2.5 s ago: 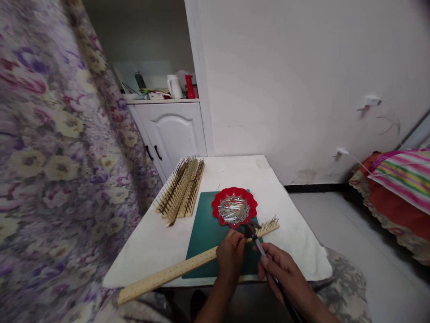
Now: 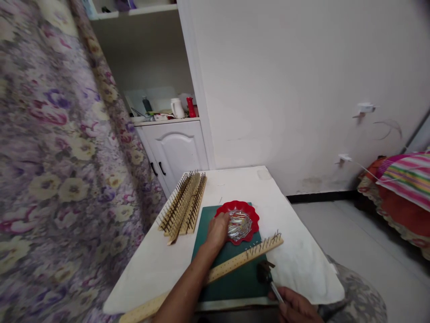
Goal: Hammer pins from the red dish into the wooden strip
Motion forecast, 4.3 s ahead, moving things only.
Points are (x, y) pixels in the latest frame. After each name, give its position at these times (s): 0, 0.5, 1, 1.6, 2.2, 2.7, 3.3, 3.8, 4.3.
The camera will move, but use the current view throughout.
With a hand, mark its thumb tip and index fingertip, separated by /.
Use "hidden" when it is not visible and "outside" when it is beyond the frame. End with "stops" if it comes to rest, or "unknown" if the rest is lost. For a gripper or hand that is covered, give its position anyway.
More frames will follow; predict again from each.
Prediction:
claw hammer: hidden (286, 294) (289, 300) (288, 298) (287, 300) (269, 281) (257, 275) (264, 281) (276, 304)
metal pin: hidden hidden (274, 306) (245, 274) (242, 252) (244, 253) (241, 252) (242, 252) hidden
left hand: (228, 222)/(230, 222) (250, 293)/(252, 301) (272, 311)/(270, 311) (247, 276)/(248, 277) (241, 252)/(245, 255) (242, 253)/(246, 257) (241, 255)/(244, 260) (242, 254)/(246, 256) (234, 269)/(236, 261)

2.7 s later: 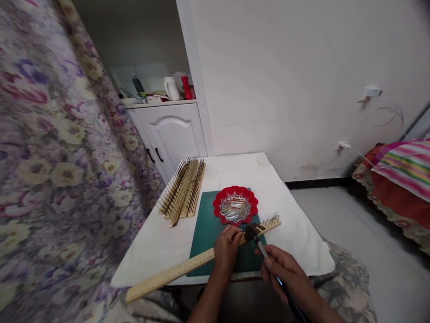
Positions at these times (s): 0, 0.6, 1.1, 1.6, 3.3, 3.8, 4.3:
claw hammer: (266, 257) (256, 252) (262, 257) (272, 276) hidden hidden (271, 273)
long wooden strip with holes: (208, 256) (208, 256) (208, 256) (207, 255) (214, 248) stops
left hand: (240, 233)/(244, 236) (239, 235)/(242, 240) (240, 234)/(244, 236) (233, 248)/(234, 241) (229, 211)/(231, 212) stops
right hand: (265, 256)/(258, 256) (253, 249)/(247, 247) (259, 258)/(254, 256) (270, 281)/(264, 284) unknown

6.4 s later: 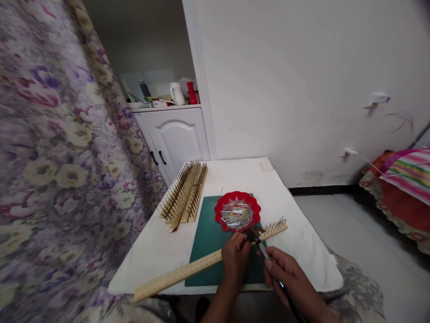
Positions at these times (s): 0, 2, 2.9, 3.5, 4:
claw hammer: (267, 257) (274, 286) (274, 286) (268, 263) (258, 253)
left hand: (247, 242)/(251, 246) (241, 238)/(241, 240) (242, 239)/(243, 241) (242, 240)/(245, 243) (242, 240)/(244, 246)
right hand: (264, 258)/(258, 256) (275, 290)/(266, 294) (275, 289)/(267, 293) (266, 266)/(260, 266) (255, 254)/(250, 252)

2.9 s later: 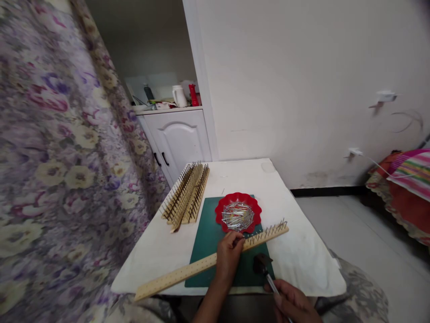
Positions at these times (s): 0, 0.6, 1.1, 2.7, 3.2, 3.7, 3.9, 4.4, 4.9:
claw hammer: (274, 288) (268, 265) (258, 255) hidden hidden (276, 285) (282, 280) stops
metal pin: hidden hidden hidden hidden hidden (245, 247) (267, 288) (268, 287) (250, 262)
left hand: (242, 240)/(244, 242) (243, 241)/(245, 244) (243, 241)/(244, 247) (231, 225)/(234, 226) (231, 222)/(233, 223) (243, 249)/(246, 249) (262, 290)/(269, 294) (275, 296)/(271, 293) (251, 265)/(251, 269)
right hand: (275, 292)/(267, 295) (266, 268)/(260, 268) (255, 256)/(250, 254) unknown

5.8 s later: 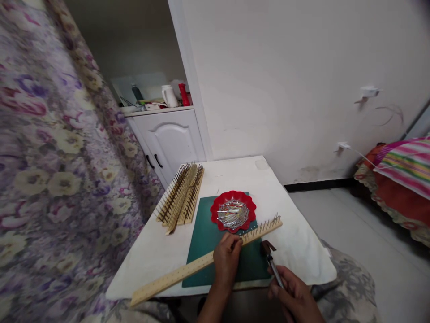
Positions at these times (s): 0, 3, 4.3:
claw hammer: (277, 275) (263, 277) (265, 277)
metal pin: hidden (226, 213) (235, 237)
left hand: (239, 241)/(242, 244) (225, 222)/(230, 221) (235, 239)/(238, 241)
right hand: (270, 281)/(269, 273) (264, 284)/(257, 288) (263, 280)/(257, 286)

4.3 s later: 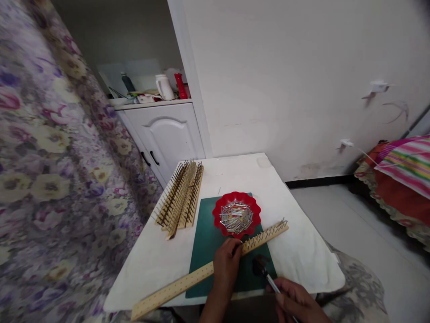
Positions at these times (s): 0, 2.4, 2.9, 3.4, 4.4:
left hand: (241, 246)/(244, 247) (224, 219)/(226, 220) (226, 218)/(229, 216) (237, 245)/(237, 247) (242, 250)/(246, 253)

